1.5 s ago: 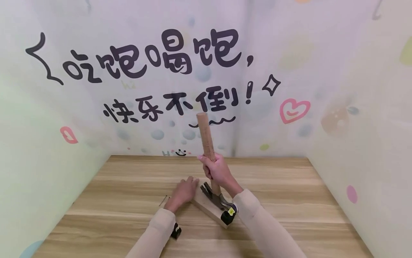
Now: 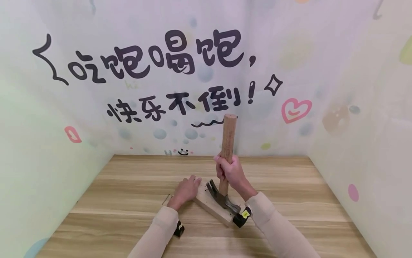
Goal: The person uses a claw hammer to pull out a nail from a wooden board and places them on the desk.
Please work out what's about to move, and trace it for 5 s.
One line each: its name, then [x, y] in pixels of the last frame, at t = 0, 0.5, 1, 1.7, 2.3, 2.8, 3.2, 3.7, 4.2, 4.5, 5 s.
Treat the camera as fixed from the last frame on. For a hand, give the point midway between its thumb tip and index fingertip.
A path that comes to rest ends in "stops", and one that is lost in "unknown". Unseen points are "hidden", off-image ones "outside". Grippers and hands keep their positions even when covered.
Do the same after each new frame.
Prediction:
claw hammer with wooden handle: [226, 168] [230, 165] [238, 165] [239, 165] [239, 165] [239, 167] stops
thin metal nail: [207, 189] [209, 188] [215, 188] [215, 189] [216, 189] [216, 191] [216, 191] [215, 193] [214, 187] [204, 183] [188, 179]
left hand: [197, 177] [197, 177] [196, 178] [199, 179] [212, 187] [217, 194] [216, 195] [216, 196] [214, 190] [204, 186] [187, 184]
right hand: [217, 162] [221, 159] [228, 158] [230, 159] [229, 160] [229, 161] [229, 163] [230, 162] [228, 163] stops

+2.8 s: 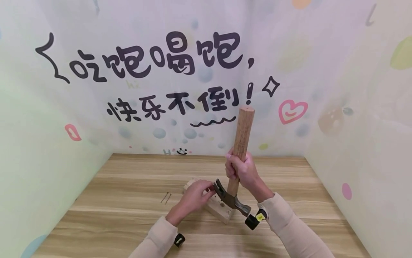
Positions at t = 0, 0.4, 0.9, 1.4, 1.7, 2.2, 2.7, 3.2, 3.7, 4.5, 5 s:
thin metal nail: [214, 188] [214, 189] [213, 191] [212, 185] [203, 181] [187, 178] [170, 179] [162, 190] [163, 192] stops
left hand: [215, 192] [214, 193] [214, 194] [212, 188] [202, 184] [186, 182] [170, 185] [163, 193] [162, 195] [162, 196] [165, 188]
right hand: [228, 159] [228, 161] [228, 160] [227, 161] [229, 163] [226, 164] [224, 164] stops

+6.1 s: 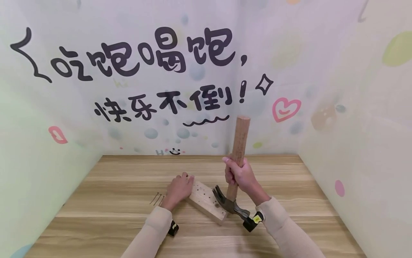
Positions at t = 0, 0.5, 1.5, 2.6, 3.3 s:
claw hammer with wooden handle: [236, 170] [253, 173] [257, 181] [253, 187] [252, 190]
right hand: [227, 165] [246, 164] [251, 166] [249, 170] [253, 179]

